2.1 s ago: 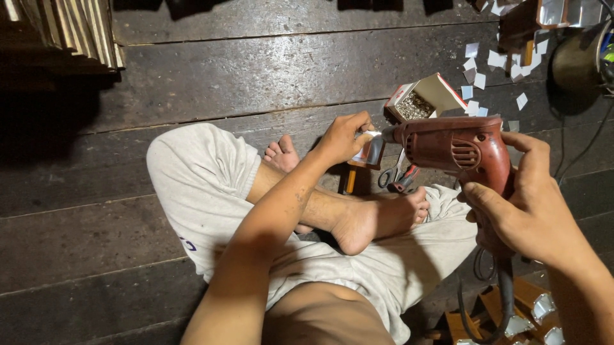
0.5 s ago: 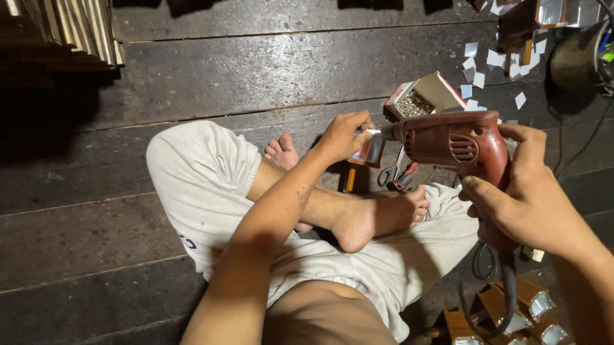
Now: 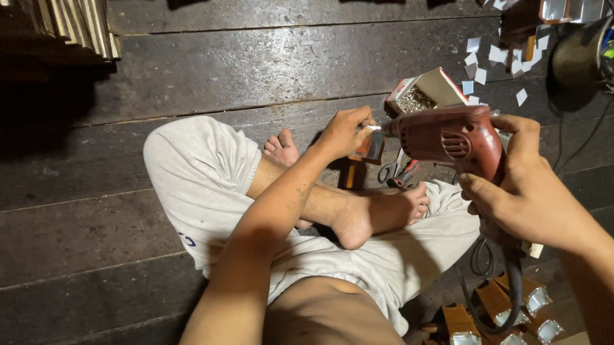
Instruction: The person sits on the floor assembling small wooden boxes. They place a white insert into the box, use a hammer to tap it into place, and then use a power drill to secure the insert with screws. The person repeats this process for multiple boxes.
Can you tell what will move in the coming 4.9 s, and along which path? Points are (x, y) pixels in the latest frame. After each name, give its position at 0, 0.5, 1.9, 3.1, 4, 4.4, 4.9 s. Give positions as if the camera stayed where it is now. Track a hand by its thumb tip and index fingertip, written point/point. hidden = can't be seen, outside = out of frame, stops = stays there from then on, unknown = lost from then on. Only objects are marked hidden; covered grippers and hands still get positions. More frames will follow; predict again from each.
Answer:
red power drill: (449, 139) (431, 134) (487, 283) (560, 302) stops
claw hammer with red and black handle: (408, 171) (408, 171) (408, 171) (408, 171) (408, 171) (408, 171) (426, 155)
right hand: (466, 179)/(497, 125) (462, 178)/(491, 127) (445, 286)/(454, 296) (416, 101)/(421, 97) (377, 122)/(377, 120) (380, 124)/(391, 113) (423, 153)/(424, 155)

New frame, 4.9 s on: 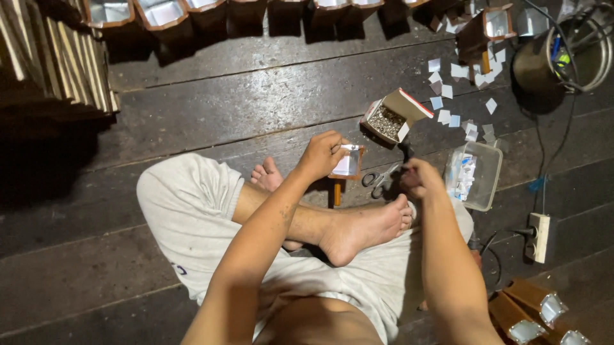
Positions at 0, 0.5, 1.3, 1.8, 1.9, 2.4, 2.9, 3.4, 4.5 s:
red power drill: (474, 263) (474, 263) (474, 263) (474, 263) (474, 263) (474, 263) (474, 263) (494, 282) (577, 266)
claw hammer with red and black handle: (407, 169) (384, 165) (385, 159) (378, 157) (374, 162) (411, 166) (416, 161) (397, 176) (397, 176)
left hand: (344, 151)/(330, 154) (344, 150)/(330, 153) (346, 150)/(334, 152) (343, 147)/(332, 152) (343, 148)/(332, 152) (347, 154)/(341, 148) (339, 150)/(338, 140) (339, 149)/(339, 144) (339, 150)/(333, 143)
right hand: (405, 167)/(407, 169) (376, 183)/(391, 170) (379, 180)/(393, 163) (374, 181)/(384, 157) (370, 184)/(374, 158) (398, 173)/(418, 152) (413, 157)/(429, 148) (459, 272)/(478, 293) (549, 281)/(605, 246)

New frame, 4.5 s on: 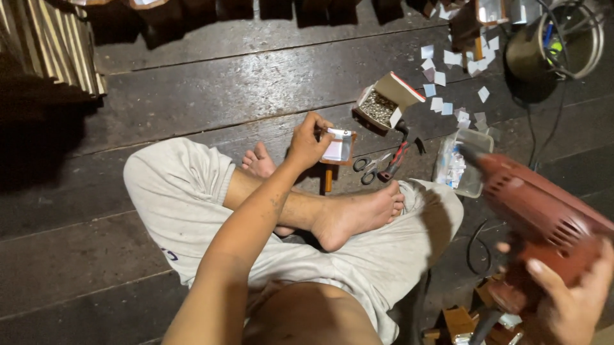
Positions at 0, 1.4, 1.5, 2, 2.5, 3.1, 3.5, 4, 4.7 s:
red power drill: (542, 218) (376, 119) (376, 119) (370, 112) (361, 101) (355, 104) (469, 144) (486, 301) (436, 284)
right hand: (530, 260)/(584, 225) (416, 170)/(435, 119) (413, 170)/(433, 116) (414, 165)/(425, 111) (408, 159)/(420, 108) (402, 162)/(415, 109) (493, 204)/(538, 153) (480, 323)/(476, 304) (464, 260)/(480, 259)

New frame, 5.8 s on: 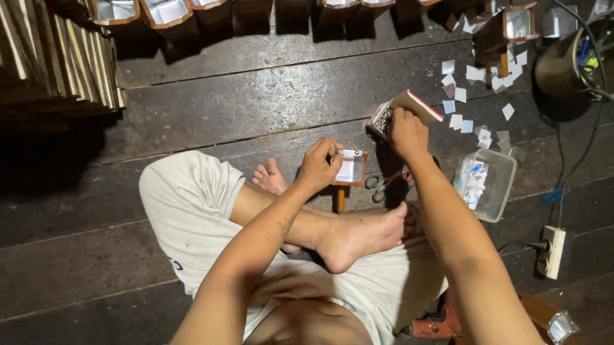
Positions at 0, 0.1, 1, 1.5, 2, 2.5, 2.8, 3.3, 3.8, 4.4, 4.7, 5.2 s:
claw hammer with red and black handle: (408, 175) (408, 175) (408, 175) (408, 175) (408, 175) (408, 175) (417, 172) (426, 168) (396, 198) (358, 182) stops
small metal fastener: hidden hidden (365, 149) (344, 149) (345, 150) (342, 149) (341, 151) (339, 152) (340, 152) hidden hidden hidden
left hand: (338, 155)/(330, 158) (339, 155)/(330, 158) (339, 155)/(330, 158) (339, 154)/(329, 157) (338, 155)/(329, 158) (338, 154)/(329, 159) (340, 154)/(340, 149) (334, 154)/(333, 154) (338, 155)/(328, 158) stops
right hand: (395, 123)/(399, 121) (393, 124)/(398, 121) (366, 148)/(368, 141) (349, 153)/(348, 148) (345, 150)/(344, 147) (347, 148)/(360, 138) (391, 146)/(404, 146) (431, 167)/(432, 162) (379, 202)/(418, 179) (351, 189)/(362, 172) stops

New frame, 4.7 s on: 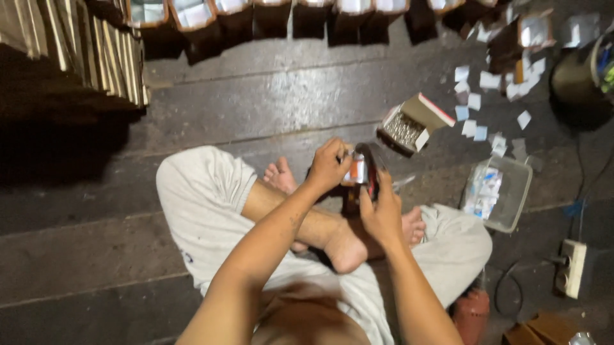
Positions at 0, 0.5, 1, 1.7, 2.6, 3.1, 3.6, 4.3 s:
claw hammer with red and black handle: (370, 182) (372, 182) (379, 189) (443, 169) (429, 176) stops
small white insert piece: hidden hidden hidden hidden (481, 178) (496, 189) (365, 151) (355, 154)
left hand: (348, 158)/(338, 159) (347, 156)/(338, 160) (349, 157)/(340, 158) (336, 164)/(331, 139) (341, 153)/(345, 142) (343, 158)/(347, 142) (345, 162)/(345, 133) (354, 156)/(361, 142)
right hand: (363, 189)/(374, 169) (364, 189)/(372, 172) (371, 194)/(382, 174) (423, 167)/(436, 159) (481, 181)/(481, 181) (506, 185)/(510, 176) (367, 153)/(364, 146) (366, 160)/(360, 158)

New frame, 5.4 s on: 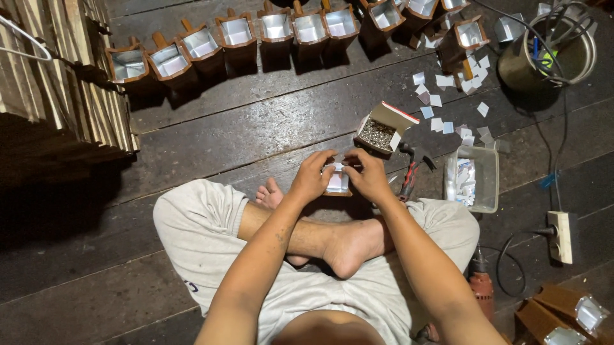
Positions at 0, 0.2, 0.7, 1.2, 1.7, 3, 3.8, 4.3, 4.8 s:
red power drill: (482, 295) (482, 295) (482, 295) (482, 295) (482, 295) (541, 315) (432, 180) (389, 170) (386, 168)
right hand: (345, 167)/(345, 155) (345, 167)/(345, 157) (342, 166)/(344, 153) (344, 161)/(350, 152) (344, 163)/(352, 158) (536, 340)/(541, 318) (449, 221)/(487, 183) (413, 206)/(432, 158) (410, 206)/(430, 155)

